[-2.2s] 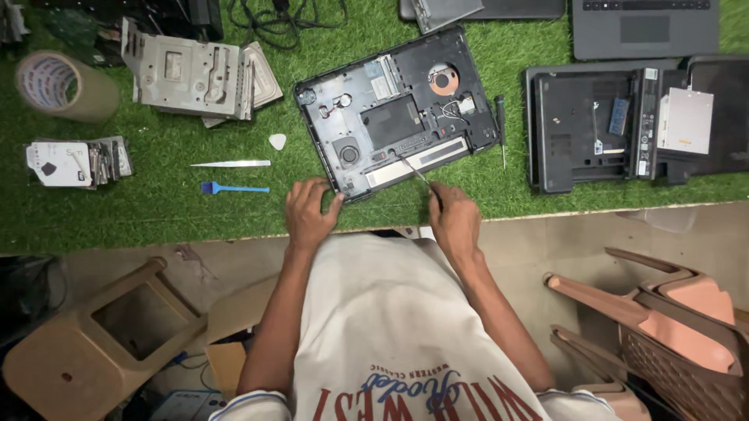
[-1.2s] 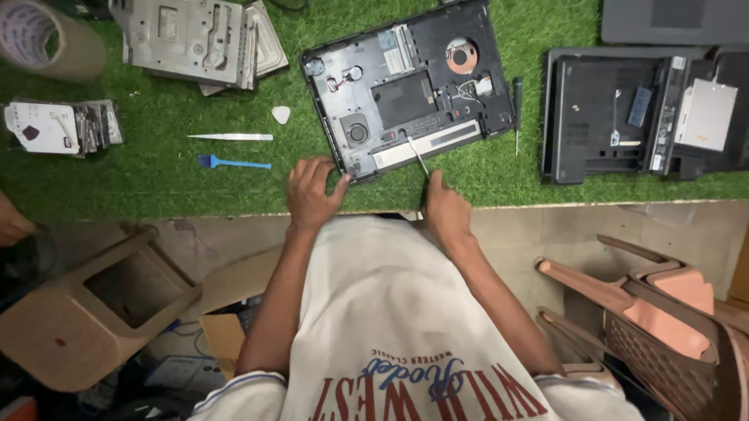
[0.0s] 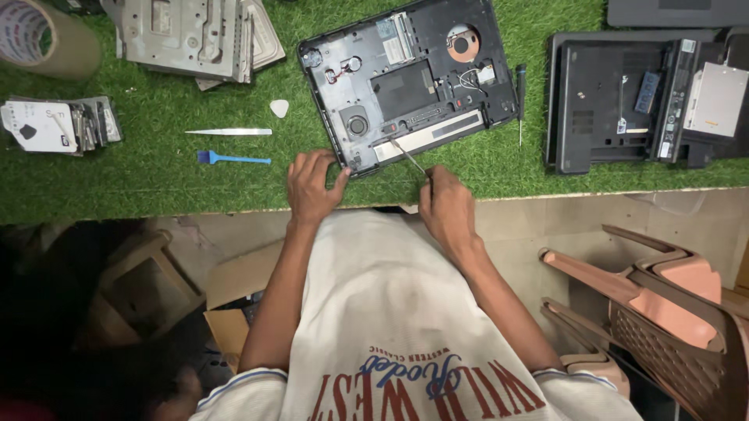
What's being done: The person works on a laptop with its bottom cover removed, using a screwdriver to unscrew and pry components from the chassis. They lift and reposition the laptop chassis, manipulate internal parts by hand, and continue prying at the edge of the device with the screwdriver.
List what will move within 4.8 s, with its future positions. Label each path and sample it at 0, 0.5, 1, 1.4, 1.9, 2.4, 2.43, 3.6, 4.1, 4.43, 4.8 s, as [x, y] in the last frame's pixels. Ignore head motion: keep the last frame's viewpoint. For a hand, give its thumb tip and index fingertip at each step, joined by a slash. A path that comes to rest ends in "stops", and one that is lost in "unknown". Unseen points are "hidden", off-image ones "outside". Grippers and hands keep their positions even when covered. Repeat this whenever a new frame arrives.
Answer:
double-ended metal pry tool: [421, 171] [405, 147] [408, 166] [404, 171] [443, 180] [438, 165] [438, 165] [461, 161] [460, 152] [462, 153] [457, 132]
left hand: [352, 166]/[337, 154] [353, 166]/[338, 153] [352, 167]/[338, 154] [347, 164]/[334, 156] [345, 162]/[332, 155] [348, 165]/[331, 154] [348, 164]/[331, 154] [419, 128]/[411, 96] [428, 121]/[419, 98] stops
right hand: [429, 182]/[429, 176] [420, 167]/[421, 160] [418, 196]/[419, 177] [410, 195]/[412, 177] [448, 191]/[451, 180] [442, 175]/[445, 169] [442, 175]/[444, 169] [465, 173]/[464, 154] [464, 171]/[463, 145] [466, 171]/[464, 147] [466, 145]/[467, 143]

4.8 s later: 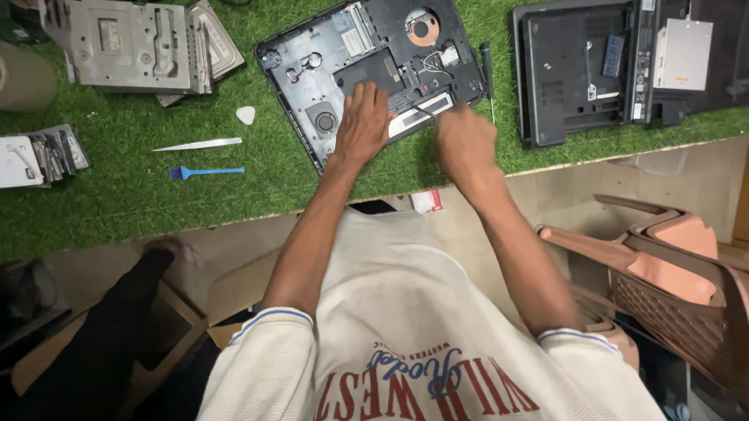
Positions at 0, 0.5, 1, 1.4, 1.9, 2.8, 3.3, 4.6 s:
double-ended metal pry tool: [435, 117] [439, 134] [441, 128] [419, 105] [429, 134] [440, 136] [441, 130] [413, 147]
left hand: [403, 110]/[392, 90] [403, 108]/[392, 90] [404, 107]/[393, 89] [404, 108]/[393, 89] [403, 109]/[391, 92] [397, 110]/[388, 90] [399, 111]/[388, 93] outside
right hand: [446, 128]/[447, 126] [452, 158]/[444, 127] [453, 153]/[444, 123] [434, 87]/[434, 90] [434, 162]/[427, 120] [448, 162]/[444, 131] [448, 160]/[441, 124] [418, 170]/[419, 156]

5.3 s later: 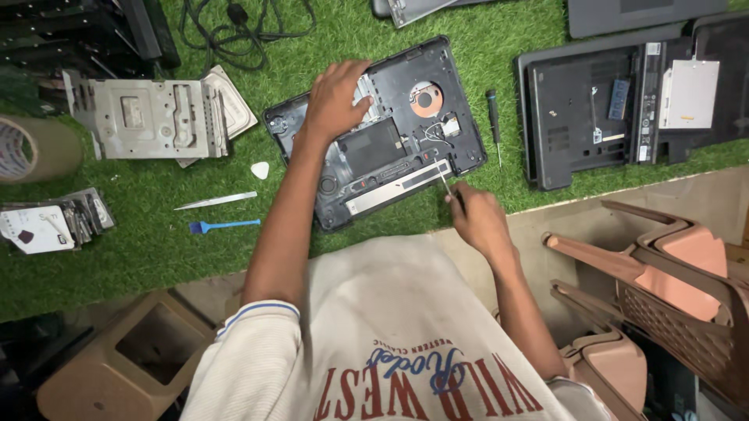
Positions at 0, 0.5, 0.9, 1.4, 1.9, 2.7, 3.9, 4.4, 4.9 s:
double-ended metal pry tool: [449, 192] [460, 191] [456, 191] [457, 185] [444, 189] [421, 112] [423, 111] [411, 109] [422, 98]
right hand: [451, 199]/[453, 194] [464, 195]/[461, 187] [455, 193]/[455, 187] [454, 187]/[458, 187] [439, 187]/[448, 191] [431, 140]/[426, 117] [424, 111]/[423, 105] [429, 122]/[425, 112] [431, 106]/[426, 91]

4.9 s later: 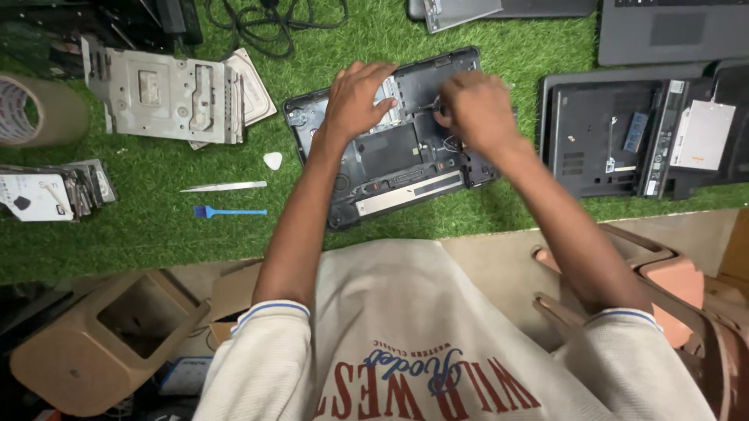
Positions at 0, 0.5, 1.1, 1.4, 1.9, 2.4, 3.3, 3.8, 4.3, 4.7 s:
black laptop with bottom cover removed: [389, 139] [387, 139] [389, 139] [390, 139] [390, 138] [391, 139] [435, 119] [441, 118] stops
double-ended metal pry tool: [442, 104] [440, 104] [446, 102] [435, 111] [527, 124] [535, 108] [630, 186] [602, 168] [560, 180] [554, 172]
left hand: [401, 100]/[402, 55] [400, 101]/[401, 56] [402, 101]/[403, 55] [401, 99]/[404, 53] [398, 103]/[399, 59] [408, 105]/[395, 57] [486, 138]/[481, 90] [451, 124]/[460, 101] [448, 120]/[476, 88] [449, 116]/[477, 88]
right hand: [450, 114]/[448, 98] [440, 116]/[448, 105] [441, 113]/[445, 102] [432, 109]/[430, 102] [538, 115]/[544, 99] [535, 98]/[542, 93] [653, 204]/[626, 178] [583, 157]/[592, 156] [548, 170]/[553, 166] [542, 157]/[541, 153]

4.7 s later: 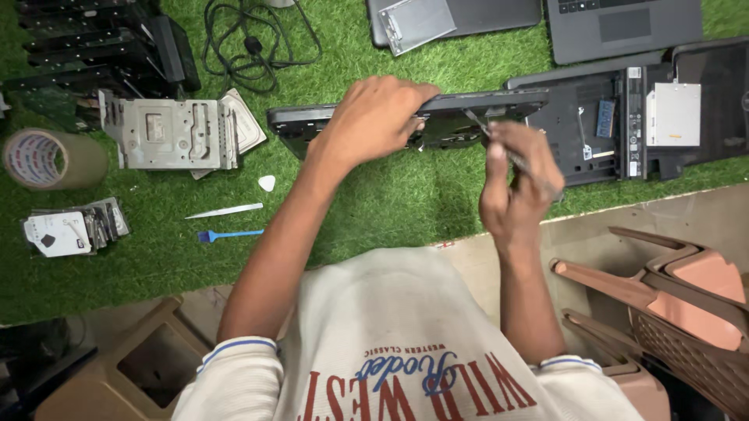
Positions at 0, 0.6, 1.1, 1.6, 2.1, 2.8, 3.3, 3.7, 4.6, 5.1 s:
black laptop with bottom cover removed: [407, 122] [411, 119] [404, 111] [404, 109] [407, 115] [407, 121] [415, 117] [335, 91] [420, 111] [423, 110]
double-ended metal pry tool: [513, 153] [502, 54] [484, 41] [578, 129] [574, 60] [587, 129] [590, 147] [611, 157] [627, 171] [618, 140]
left hand: [415, 121]/[436, 93] [419, 112]/[428, 94] [416, 100]/[428, 75] [415, 103]/[428, 74] [418, 114]/[431, 90] [338, 136]/[321, 111] [320, 127]/[305, 109] [408, 96]/[371, 51] [408, 127]/[378, 75] [370, 120]/[336, 69]
right hand: [499, 142]/[497, 138] [495, 47]/[508, 51] [492, 11]/[510, 6] [572, 120]/[572, 115] [566, 55]/[572, 59] [582, 121]/[574, 128] [592, 138]/[586, 140] [617, 147]/[610, 148] [623, 168]/[614, 157] [609, 135]/[600, 123]

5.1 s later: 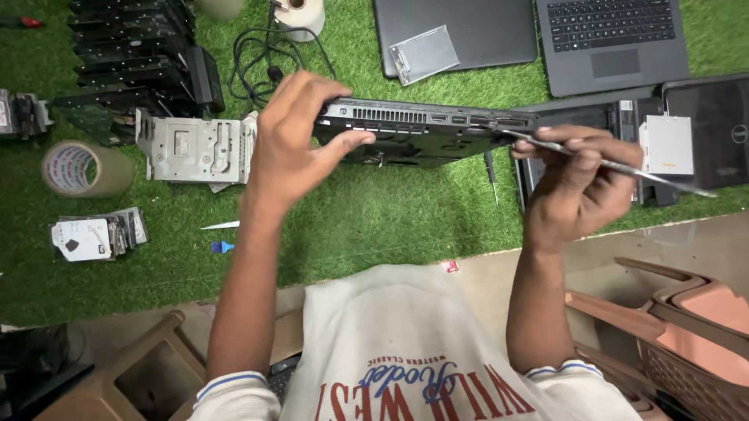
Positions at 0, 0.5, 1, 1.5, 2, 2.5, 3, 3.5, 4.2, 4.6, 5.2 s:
double-ended metal pry tool: [599, 160] [599, 115] [600, 121] [583, 135] [587, 118] [501, 81] [463, 49] [401, 59] [473, 75] [452, 52] [502, 59]
left hand: [373, 139]/[343, 93] [373, 138]/[345, 94] [376, 136]/[346, 92] [391, 146]/[359, 104] [391, 152]/[357, 113] [391, 146]/[356, 107] [390, 144]/[356, 105] [386, 146]/[353, 108] [385, 147]/[350, 109] [370, 137]/[335, 101] [359, 133]/[345, 99]
right hand: [590, 155]/[583, 145] [584, 111]/[567, 119] [608, 108]/[589, 111] [580, 130]/[565, 126] [582, 114]/[563, 111] [450, 85]/[469, 84] [409, 65]/[431, 66] [367, 85]/[387, 75] [416, 89]/[434, 88] [414, 56]/[428, 59] [486, 51]/[488, 50]

